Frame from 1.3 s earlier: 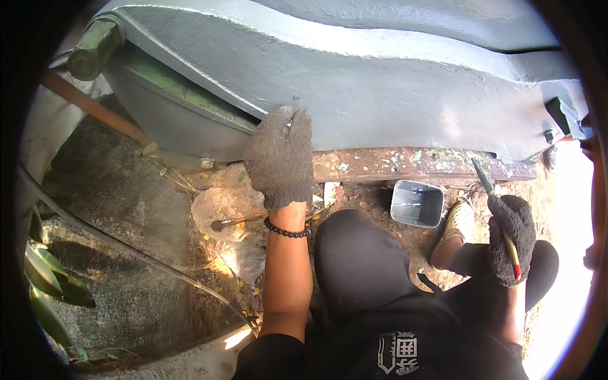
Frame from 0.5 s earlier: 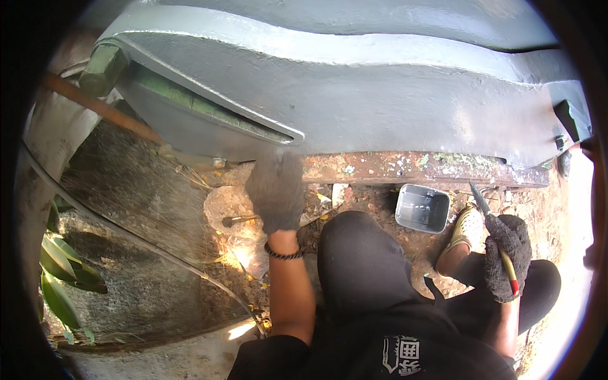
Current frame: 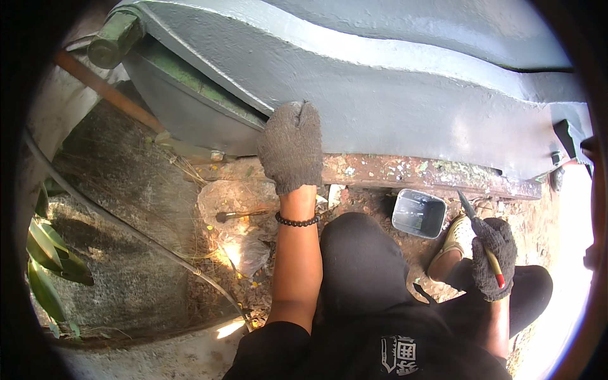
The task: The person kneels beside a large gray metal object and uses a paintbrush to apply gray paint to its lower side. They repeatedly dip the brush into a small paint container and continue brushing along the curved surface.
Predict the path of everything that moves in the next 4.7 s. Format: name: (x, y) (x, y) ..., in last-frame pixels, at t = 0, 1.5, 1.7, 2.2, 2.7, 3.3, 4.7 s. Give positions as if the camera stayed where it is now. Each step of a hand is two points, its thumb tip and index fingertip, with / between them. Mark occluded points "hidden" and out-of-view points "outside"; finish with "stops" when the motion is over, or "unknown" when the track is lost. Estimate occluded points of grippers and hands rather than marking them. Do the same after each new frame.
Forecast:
flat paintbrush with red-tipped wooden handle: (483, 237) (412, 214) (418, 210) (453, 210) (474, 189) (373, 126) (349, 158)
left hand: (309, 106)/(302, 114) (228, 247)/(218, 251) (222, 239)/(216, 248) (247, 227)/(238, 229) (235, 226)/(239, 233) (232, 222)/(233, 236) (241, 222)/(238, 229)
right hand: (477, 242)/(475, 223) (412, 211)/(412, 212) (407, 207)/(411, 205) (453, 221)/(456, 206) (472, 198)/(475, 180) (346, 146)/(360, 130) (342, 166)/(330, 146)

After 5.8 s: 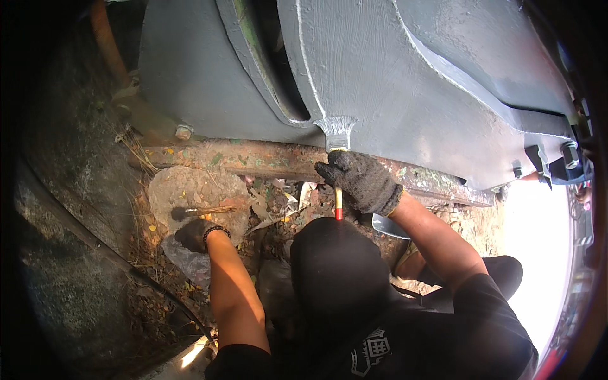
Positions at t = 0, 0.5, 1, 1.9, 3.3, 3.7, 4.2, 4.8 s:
flat paintbrush with red-tipped wooden handle: (338, 165) (343, 179) (425, 98) (406, 127) (430, 161) (426, 161) (413, 216) (395, 216)
left hand: (185, 218)/(188, 235) (189, 227)/(186, 237) (187, 227)/(185, 238) (192, 225)/(183, 236) (191, 224)/(182, 234) (194, 229)/(178, 238) (182, 222)/(180, 238) (174, 225)/(176, 236)
right hand: (335, 186)/(325, 166) (339, 189)/(326, 169) (389, 111)/(383, 73) (378, 136)/(385, 131) (423, 162)/(414, 140) (406, 162)/(414, 160) (409, 223)/(406, 209) (386, 214)/(385, 210)

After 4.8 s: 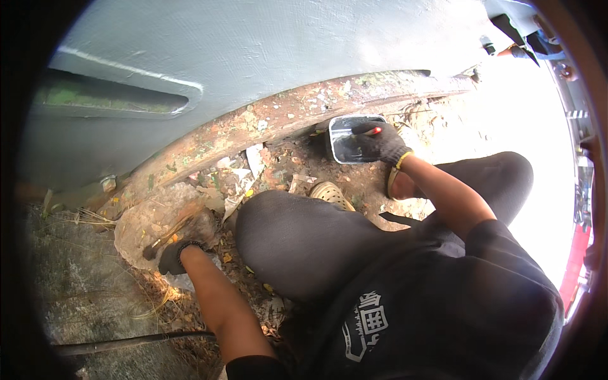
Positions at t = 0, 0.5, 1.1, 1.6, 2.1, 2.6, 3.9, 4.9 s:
flat paintbrush with red-tipped wooden handle: (365, 137) (391, 144) (436, 37) (356, 126) (428, 14) (352, 105) (344, 86) (393, 60)
left hand: (162, 251)/(170, 258) (165, 250)/(173, 251) (163, 250)/(171, 253) (163, 250)/(170, 255) (171, 244)/(174, 254) (172, 240)/(176, 249) (167, 247)/(172, 255) (168, 246)/(172, 253)
right hand: (354, 139)/(351, 134) (391, 160)/(376, 143) (416, 61)/(412, 29) (357, 142)/(338, 127) (409, 31)/outside (353, 131)/(334, 112) (343, 93)/(322, 81) (380, 69)/(365, 45)

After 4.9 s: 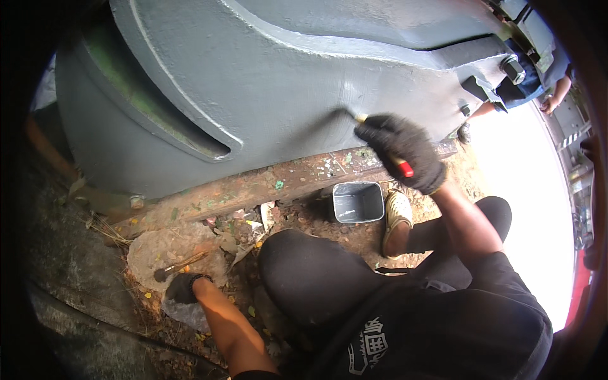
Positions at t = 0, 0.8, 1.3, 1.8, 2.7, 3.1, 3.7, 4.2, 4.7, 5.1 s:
flat paintbrush with red-tipped wooden handle: (376, 137) (368, 160) (372, 154) (379, 137) (374, 122) (332, 176) (335, 97) (328, 186) (350, 114) (324, 203)
right hand: (367, 144)/(357, 127) (366, 167)/(354, 156) (362, 172)/(355, 159) (364, 138)/(366, 128) (361, 132)/(340, 118) (331, 198)/(317, 182) (308, 126)/(288, 101) (333, 202)/(314, 183) (327, 144)/(323, 119) (325, 220)/(308, 200)

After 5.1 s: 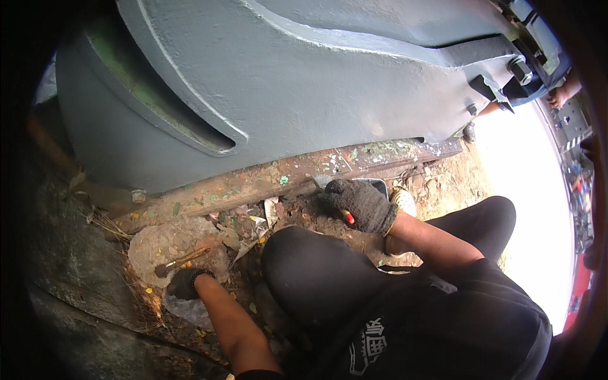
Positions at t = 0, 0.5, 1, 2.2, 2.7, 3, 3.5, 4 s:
flat paintbrush with red-tipped wooden handle: (333, 198) (398, 95) (371, 157) (431, 122) (421, 113) (449, 128) (365, 200) (398, 185)
left hand: (177, 276)/(177, 284) (174, 276)/(176, 282) (180, 270)/(181, 277) (172, 277)/(174, 285) (173, 272)/(176, 279) (170, 275)/(175, 281) (165, 282)/(172, 284) (168, 285)/(177, 283)
right hand: (334, 214)/(317, 194) (390, 102)/(365, 73) (372, 162)/(361, 152) (422, 129)/(406, 112) (418, 118)/(405, 104) (444, 138)/(432, 122) (364, 207)/(360, 198) (398, 193)/(391, 183)

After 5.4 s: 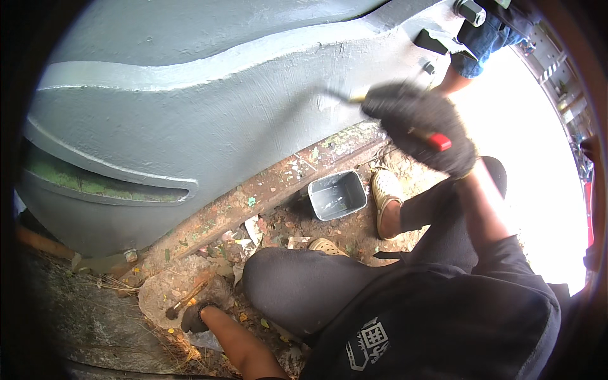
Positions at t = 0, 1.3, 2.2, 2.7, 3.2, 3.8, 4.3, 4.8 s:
flat paintbrush with red-tipped wooden handle: (385, 112) (407, 31) (360, 121) (406, 43) (371, 97) (355, 119) (359, 109) (376, 106)
right hand: (383, 122)/(365, 107) (410, 51)/(392, 27) (360, 141)/(341, 120) (398, 63)/(382, 36) (377, 123)/(355, 92) (356, 144)/(334, 127) (350, 137)/(340, 120) (362, 133)/(360, 116)

